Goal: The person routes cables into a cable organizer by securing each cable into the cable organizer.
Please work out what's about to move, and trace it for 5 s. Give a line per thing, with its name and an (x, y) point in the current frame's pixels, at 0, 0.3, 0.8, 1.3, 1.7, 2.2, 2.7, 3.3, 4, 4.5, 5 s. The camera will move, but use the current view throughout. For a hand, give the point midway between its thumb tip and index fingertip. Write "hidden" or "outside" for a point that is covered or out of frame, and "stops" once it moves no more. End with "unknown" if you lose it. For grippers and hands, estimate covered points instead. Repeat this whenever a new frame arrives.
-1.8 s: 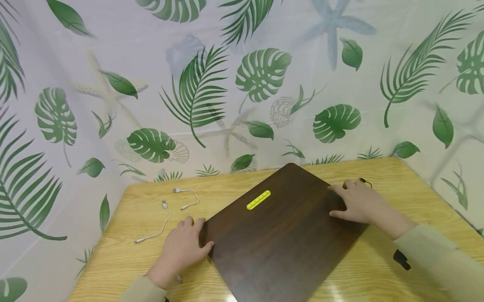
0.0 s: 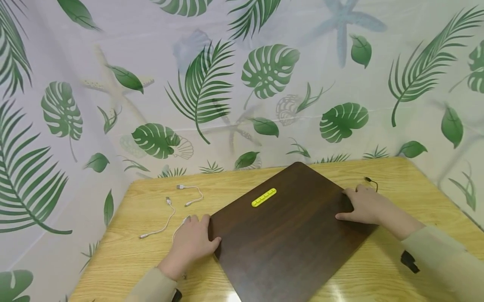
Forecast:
dark wooden board with yellow cable organizer: (288, 228) (287, 228) (285, 226) (285, 225) (284, 225) (280, 226) (280, 225) (280, 222) (274, 221) stops
left hand: (224, 223) (224, 217) (225, 209) (226, 204) (225, 199) (223, 196) (220, 208) (221, 205) (219, 199) (216, 199) (216, 208)
right hand: (341, 201) (341, 201) (341, 203) (347, 208) (347, 212) (347, 218) (346, 213) (344, 212) (341, 212) stops

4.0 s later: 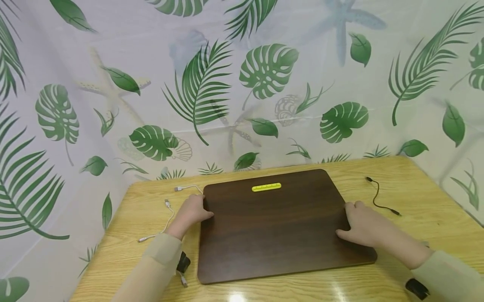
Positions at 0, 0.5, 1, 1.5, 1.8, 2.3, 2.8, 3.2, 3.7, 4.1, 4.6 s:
left hand: (218, 201) (216, 200) (215, 210) (216, 210) (216, 210) (216, 210) (212, 204) (208, 202) (203, 201) (200, 201) (198, 199)
right hand: (342, 212) (339, 213) (340, 212) (340, 212) (339, 211) (341, 212) (330, 205) (311, 195) (283, 188) (269, 187) (253, 183)

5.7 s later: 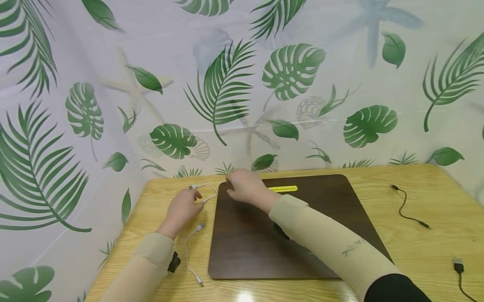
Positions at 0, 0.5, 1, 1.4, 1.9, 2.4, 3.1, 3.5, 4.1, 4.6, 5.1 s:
short white USB cable: (213, 188) (214, 188) (214, 186) (214, 186) (212, 188) (211, 192) (212, 194) (214, 195) (222, 197) (227, 196) (229, 199)
left hand: (213, 197) (215, 197) (214, 198) (215, 199) (217, 200) (217, 200) (215, 200) (218, 201) (222, 201) (224, 201) (226, 202)
right hand: (238, 186) (233, 182) (228, 183) (226, 187) (229, 189) (227, 191) (226, 188) (225, 187) (227, 184) (232, 183) (233, 185)

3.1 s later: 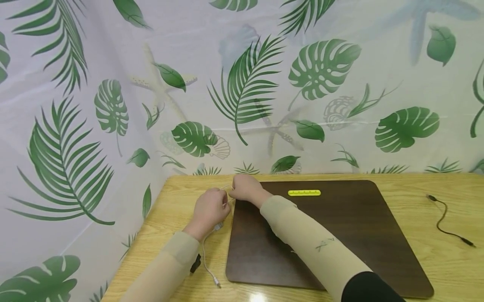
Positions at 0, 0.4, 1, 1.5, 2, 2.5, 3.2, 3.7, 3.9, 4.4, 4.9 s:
short white USB cable: (231, 195) (233, 196) (240, 197) (246, 197) (248, 200) (255, 205) (266, 213) (277, 210) (281, 208) (287, 205) (291, 206)
left hand: (233, 201) (236, 201) (240, 202) (243, 202) (244, 203) (250, 205) (258, 210) (267, 212) (271, 210) (276, 205) (280, 204)
right hand: (245, 188) (244, 188) (245, 184) (251, 183) (252, 186) (259, 192) (270, 196) (279, 199) (283, 198) (292, 194) (298, 194)

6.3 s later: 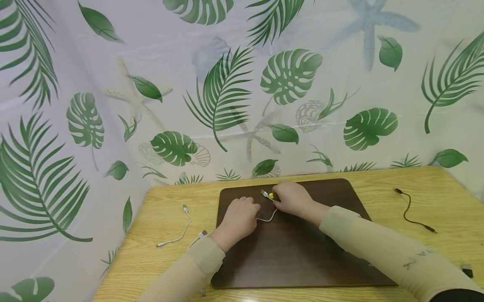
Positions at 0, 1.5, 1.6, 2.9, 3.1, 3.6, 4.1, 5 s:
left hand: (260, 211) (261, 210) (260, 210) (256, 215) (258, 216) (259, 216) (258, 215) (249, 213)

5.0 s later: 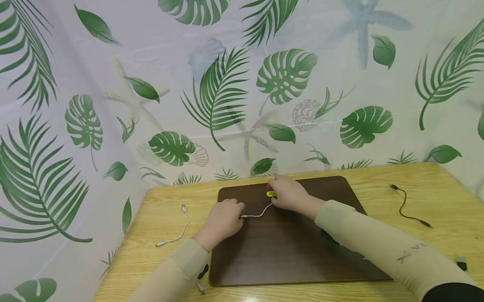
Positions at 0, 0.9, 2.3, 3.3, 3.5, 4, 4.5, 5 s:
left hand: (247, 212) (229, 214) (202, 223) (189, 228) (186, 229) (183, 230) (187, 231) (190, 232)
right hand: (277, 191) (264, 198) (235, 217) (224, 221) (222, 219) (215, 219) (209, 219) (201, 220)

